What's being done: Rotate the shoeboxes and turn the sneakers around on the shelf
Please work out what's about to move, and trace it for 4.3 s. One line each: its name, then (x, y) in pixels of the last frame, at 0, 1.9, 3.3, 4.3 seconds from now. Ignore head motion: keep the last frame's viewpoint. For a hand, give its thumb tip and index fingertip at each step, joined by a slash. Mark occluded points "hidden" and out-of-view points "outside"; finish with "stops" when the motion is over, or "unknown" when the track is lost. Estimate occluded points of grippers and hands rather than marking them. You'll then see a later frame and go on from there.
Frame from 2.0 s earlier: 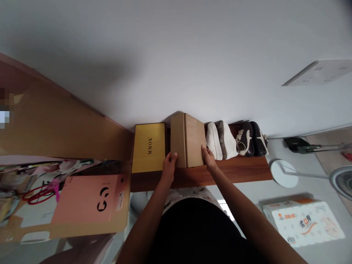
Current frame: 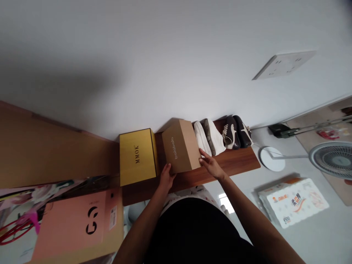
brown balabala shoebox: (180, 146) (174, 144) stops
left hand: (170, 164)/(169, 162) (167, 160)/(160, 157) (210, 152)/(207, 153) (207, 151)/(206, 150)

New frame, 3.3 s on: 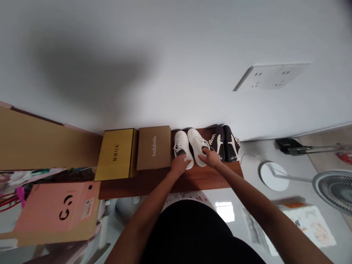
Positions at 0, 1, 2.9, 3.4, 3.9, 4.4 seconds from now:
yellow MMOK shoebox: (116, 153) (116, 153) (116, 153) (106, 158) (121, 158) (123, 156)
brown balabala shoebox: (154, 147) (154, 147) (154, 147) (153, 154) (162, 152) (160, 148)
left hand: (190, 161)/(187, 163) (188, 159)/(188, 159) (145, 175)/(147, 178) (103, 181)/(100, 181) (120, 189)/(126, 188) (127, 192)/(130, 184)
right hand: (199, 157)/(202, 155) (194, 158)/(193, 157) (180, 174)/(181, 174) (150, 173)/(168, 170) (153, 180)/(149, 174) (158, 181)/(156, 173)

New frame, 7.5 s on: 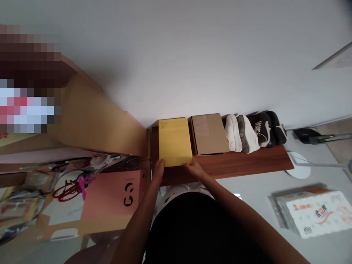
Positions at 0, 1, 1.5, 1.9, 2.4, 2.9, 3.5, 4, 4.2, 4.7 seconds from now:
yellow MMOK shoebox: (175, 141) (173, 141) (173, 142) (169, 144) (166, 144) (169, 145) (176, 144) (169, 141) stops
right hand: (183, 162)/(184, 154) (181, 146)/(191, 142) (179, 148)/(183, 146) (181, 152)/(183, 150) (174, 157)/(177, 149) (175, 157)/(176, 148) (190, 156)/(190, 147) unknown

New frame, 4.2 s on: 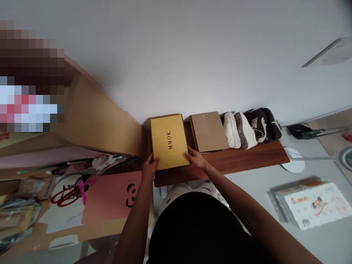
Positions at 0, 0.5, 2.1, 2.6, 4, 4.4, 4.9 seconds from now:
left hand: (159, 157)/(155, 152) (160, 155)/(156, 150) (193, 140)/(195, 141) (200, 147)/(197, 145) (200, 148)/(199, 149) (201, 148)/(195, 147) (198, 146)/(191, 144)
right hand: (184, 153)/(183, 147) (182, 151)/(183, 145) (218, 137)/(222, 134) (219, 139)/(216, 138) (235, 147)/(231, 139) (232, 144)/(227, 140) (222, 142)/(216, 141)

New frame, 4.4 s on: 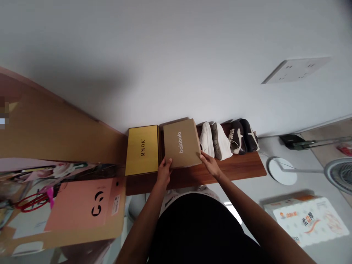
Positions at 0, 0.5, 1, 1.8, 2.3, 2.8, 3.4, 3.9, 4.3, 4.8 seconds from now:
left hand: (171, 159)/(169, 156) (170, 157)/(166, 154) (170, 154)/(166, 151) (209, 155)/(200, 147) (210, 155)/(207, 152) (212, 154)/(210, 152) (211, 152)/(209, 151) (219, 152)/(216, 146) (240, 155)/(235, 148) (243, 152)/(240, 149)
right hand: (200, 157)/(200, 151) (194, 153)/(192, 151) (191, 152)/(190, 150) (225, 158)/(225, 152) (224, 156)/(225, 155) (220, 155)/(218, 153) (218, 154)/(215, 153) (231, 152)/(230, 147) (253, 148)/(255, 145) (250, 149)/(254, 150)

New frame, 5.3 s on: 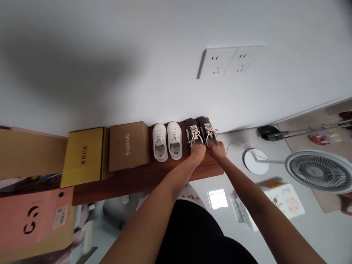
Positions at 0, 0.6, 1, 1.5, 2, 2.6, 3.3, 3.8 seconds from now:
yellow MMOK shoebox: (85, 156) (85, 156) (85, 156) (87, 158) (59, 164) (97, 155) (86, 157) (86, 157)
right hand: (207, 149)/(209, 149) (206, 149)/(208, 146) (196, 160)/(198, 156) (140, 167)/(142, 169) (121, 176)/(143, 169) (125, 179)/(122, 173) (166, 178)/(167, 174) (172, 160)/(170, 153)

